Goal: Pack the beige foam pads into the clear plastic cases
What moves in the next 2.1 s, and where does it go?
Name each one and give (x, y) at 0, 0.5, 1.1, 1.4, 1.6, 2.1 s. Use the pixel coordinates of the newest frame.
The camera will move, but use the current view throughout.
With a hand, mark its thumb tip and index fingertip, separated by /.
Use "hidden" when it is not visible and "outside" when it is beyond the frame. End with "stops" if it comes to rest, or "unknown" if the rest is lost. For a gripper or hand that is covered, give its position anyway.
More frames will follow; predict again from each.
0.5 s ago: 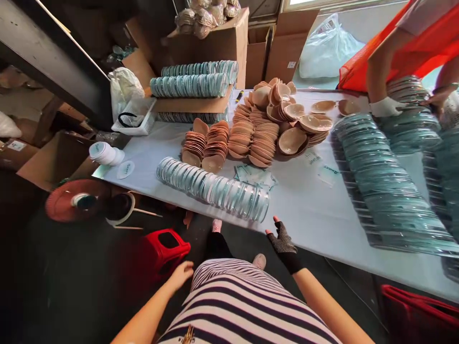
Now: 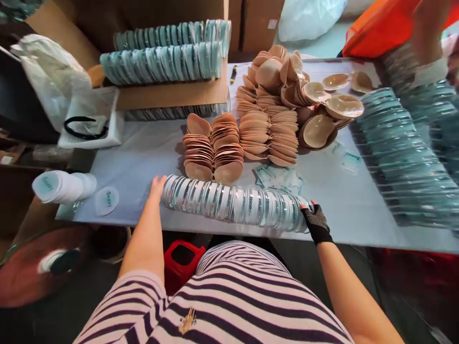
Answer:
row of clear plastic cases: (234, 204) (256, 202) (262, 191) stops
joined pair of beige foam pads: (214, 172) (214, 172) (217, 169) (235, 199) (242, 208) (241, 218)
left hand: (165, 177)/(162, 177) (198, 185)/(197, 179) (219, 169)/(219, 172) (231, 183)/(230, 187) (240, 194)/(238, 198) (238, 205)/(237, 209)
right hand: (301, 204)/(310, 200) (322, 197)/(331, 192) (222, 170)/(222, 172) (235, 181)/(233, 182) (243, 192)/(244, 194) (244, 201)/(242, 203)

